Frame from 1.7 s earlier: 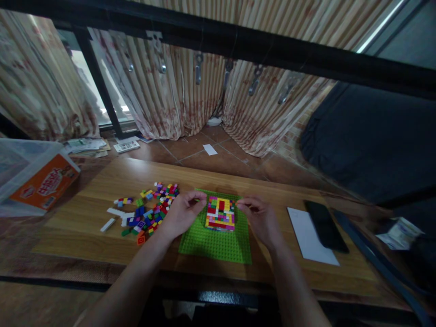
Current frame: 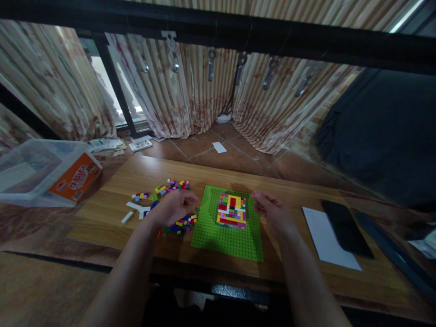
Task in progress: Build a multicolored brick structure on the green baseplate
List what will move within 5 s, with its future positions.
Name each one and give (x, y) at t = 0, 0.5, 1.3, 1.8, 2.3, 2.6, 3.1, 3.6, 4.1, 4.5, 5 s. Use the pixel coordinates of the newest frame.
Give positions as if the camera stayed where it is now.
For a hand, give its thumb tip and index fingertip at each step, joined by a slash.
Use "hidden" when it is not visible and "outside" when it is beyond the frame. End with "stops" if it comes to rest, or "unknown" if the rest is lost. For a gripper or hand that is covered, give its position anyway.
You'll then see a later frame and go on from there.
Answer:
small green brick: hidden hidden (228, 201) (250, 203) (244, 208) (244, 207) (243, 207) hidden hidden hidden hidden
left hand: (193, 208)/(198, 207) (194, 213)/(199, 216) (233, 205)/(227, 200) (217, 200)/(218, 197) (218, 204)/(221, 201) (217, 205)/(222, 202) (217, 206)/(222, 203) (202, 202)/(205, 204) (187, 226)/(195, 225) (190, 220)/(195, 222) (191, 215)/(199, 216)
right hand: (255, 194)/(254, 195) (251, 196)/(250, 196) (229, 204)/(227, 201) (251, 205)/(248, 205) (244, 206)/(243, 203) (245, 203)/(245, 203) (243, 199)/(243, 202) (245, 198)/(244, 202) stops

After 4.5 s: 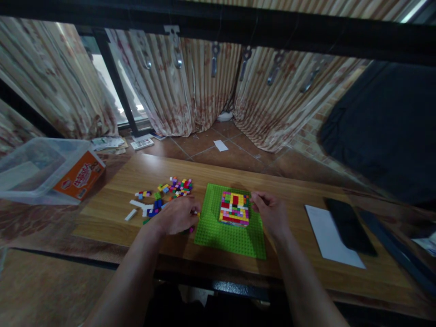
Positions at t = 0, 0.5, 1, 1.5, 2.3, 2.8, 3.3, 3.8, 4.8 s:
small yellow brick: hidden (199, 209) (201, 206) (213, 199) (258, 193) (244, 206) (241, 206) (243, 206) hidden
left hand: (193, 217)/(198, 219) (194, 212)/(202, 214) (195, 208)/(199, 210) (212, 201)/(215, 204) (220, 193)/(219, 200) (221, 203)/(225, 202) (223, 207)/(227, 205) (223, 207)/(224, 205) (195, 205)/(200, 207)
right hand: (251, 193)/(249, 196) (251, 195)/(248, 197) (252, 195)/(248, 197) (251, 194)/(246, 194) (260, 195)/(255, 195) (247, 204)/(243, 207) (242, 202)/(246, 198) (245, 200)/(246, 196) (254, 193)/(253, 197)

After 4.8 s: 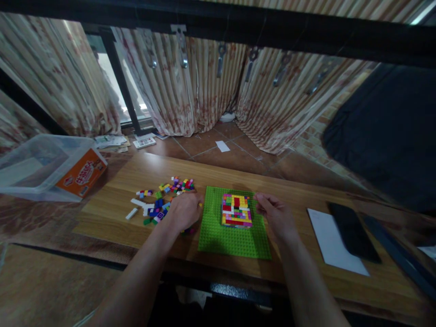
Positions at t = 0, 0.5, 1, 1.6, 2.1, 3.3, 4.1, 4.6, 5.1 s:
small yellow brick: (200, 205) (224, 197) (235, 204) (249, 208) (248, 207) hidden hidden hidden hidden
left hand: (196, 205)/(201, 208) (226, 200)/(224, 200) (238, 205)/(234, 214) (225, 203)/(226, 207) (223, 206)/(227, 209) (227, 210)/(229, 201) (194, 181)/(194, 182) (201, 188)/(204, 187) (223, 205)/(229, 206)
right hand: (257, 195)/(255, 199) (239, 204)/(235, 199) (239, 207)/(232, 204) (250, 205)/(249, 205) (249, 205)/(249, 208) (252, 200)/(249, 204) (197, 224)/(192, 222) (215, 212)/(208, 211) (242, 203)/(235, 202)

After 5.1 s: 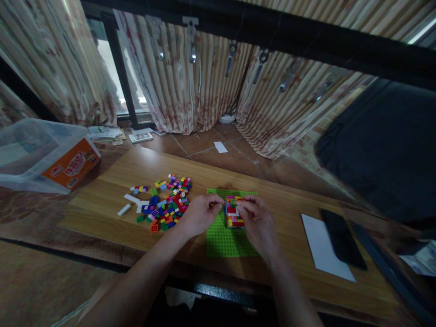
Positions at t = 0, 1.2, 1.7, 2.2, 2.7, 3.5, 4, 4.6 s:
left hand: (220, 206)/(226, 207) (228, 214)/(237, 211) (229, 215)/(236, 210) (229, 217)/(236, 211) (213, 197)/(218, 192) (193, 182)/(199, 181) (206, 193)/(213, 192) (225, 211)/(232, 210)
right hand: (239, 205)/(232, 204) (239, 203)/(234, 207) (241, 202)/(236, 201) (239, 201)/(238, 198) (237, 201)/(237, 197) (186, 233)/(185, 233) (227, 208)/(220, 204) (235, 207)/(226, 199)

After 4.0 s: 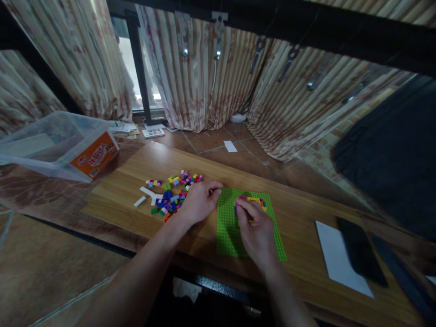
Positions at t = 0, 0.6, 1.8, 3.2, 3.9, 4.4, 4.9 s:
long white brick: (147, 192) (147, 192) (147, 192) (147, 192) (154, 185) (158, 181) (236, 198)
left hand: (219, 191)/(225, 190) (237, 210)/(244, 210) (238, 213)/(246, 212) (192, 212)/(201, 213) (145, 199)/(153, 193) (163, 182)/(156, 185) (242, 208)/(235, 203)
right hand: (240, 207)/(233, 202) (247, 206)/(238, 198) (247, 198)/(250, 192) (257, 200)/(255, 196) (257, 201)/(255, 198) (267, 199)/(262, 195) (274, 197)/(269, 194)

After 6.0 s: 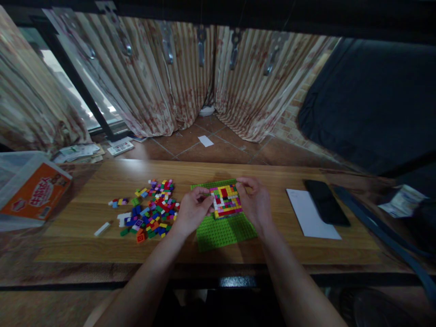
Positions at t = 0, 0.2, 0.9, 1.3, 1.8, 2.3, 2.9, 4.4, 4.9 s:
long white brick: (124, 215) (124, 215) (124, 215) (124, 215) (124, 215) (129, 208) (134, 199) (214, 198) (214, 198)
left hand: (216, 197)/(211, 195) (216, 196)/(211, 195) (216, 196)/(213, 199) (219, 202)/(215, 198) (216, 197)/(216, 196) (111, 227)/(118, 215) (139, 204)/(140, 206) (211, 195)/(212, 193) (214, 196)/(211, 193)
right hand: (240, 183)/(235, 181) (240, 183)/(237, 181) (235, 187)/(231, 185) (236, 188)/(232, 187) (235, 191)/(235, 191) (238, 189)/(240, 187) (238, 184)/(239, 181) (221, 199)/(219, 198) (218, 198)/(220, 196)

